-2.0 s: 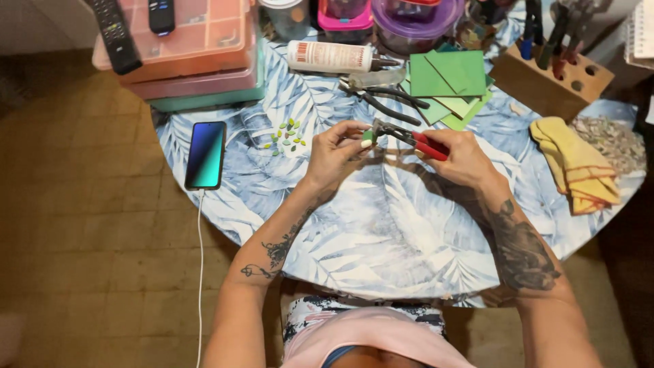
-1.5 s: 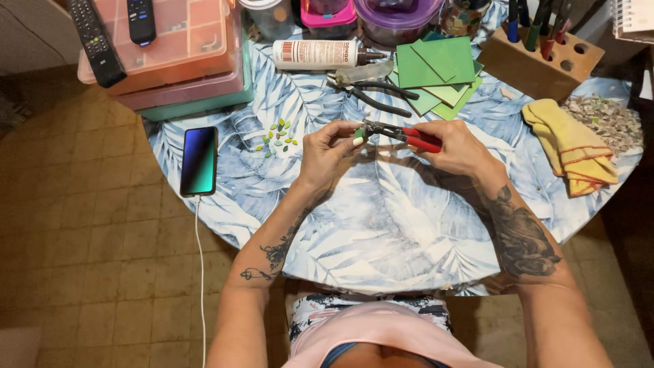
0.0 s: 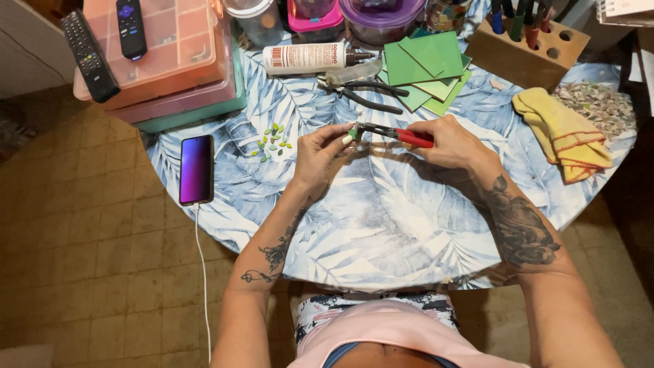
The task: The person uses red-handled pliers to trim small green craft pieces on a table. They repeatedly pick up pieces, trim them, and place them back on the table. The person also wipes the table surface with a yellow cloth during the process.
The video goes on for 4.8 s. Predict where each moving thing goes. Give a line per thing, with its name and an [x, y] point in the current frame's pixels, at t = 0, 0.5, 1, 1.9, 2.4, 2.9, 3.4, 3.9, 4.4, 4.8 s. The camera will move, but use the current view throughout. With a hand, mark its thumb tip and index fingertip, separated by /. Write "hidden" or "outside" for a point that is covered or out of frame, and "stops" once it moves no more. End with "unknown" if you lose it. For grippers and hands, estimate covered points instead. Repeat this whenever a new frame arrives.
red-handled pliers: [394, 133] [390, 134] [400, 115] [409, 109] [393, 124] [392, 127] [393, 128] [394, 129] [389, 132] [388, 133]
small green tile piece: [354, 133] [349, 137] [347, 151] [348, 128] [349, 114] [351, 115] [351, 117] [352, 117] [348, 120] [348, 122]
left hand: [348, 137]/[348, 123] [333, 131]/[356, 129] [346, 138]/[359, 128] [353, 111]/[348, 100] [344, 115]/[346, 107] [346, 118]/[345, 110] [346, 118]/[346, 110] [345, 116]/[348, 112] [344, 123]/[347, 132] [343, 122]/[347, 132]
right hand: [413, 154]/[404, 137] [408, 151]/[404, 133] [414, 136]/[411, 118] [423, 136]/[416, 111] [407, 144]/[401, 122] [406, 146]/[399, 120] [405, 149]/[398, 122] [406, 147]/[399, 124] [404, 151]/[397, 126] [407, 154]/[398, 128]

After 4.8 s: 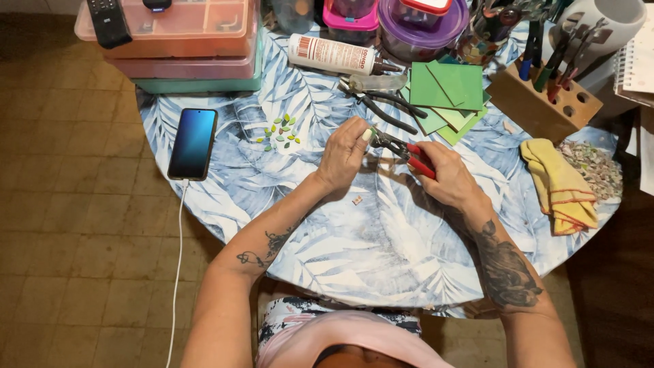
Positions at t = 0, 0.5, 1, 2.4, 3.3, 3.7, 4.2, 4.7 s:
right hand: [416, 175]/[413, 148] [414, 172]/[415, 147] [417, 172]/[417, 150] [415, 176]/[414, 152] [417, 172]/[422, 158] [417, 174]/[415, 147] [415, 174]/[415, 156] [417, 169]/[416, 147]

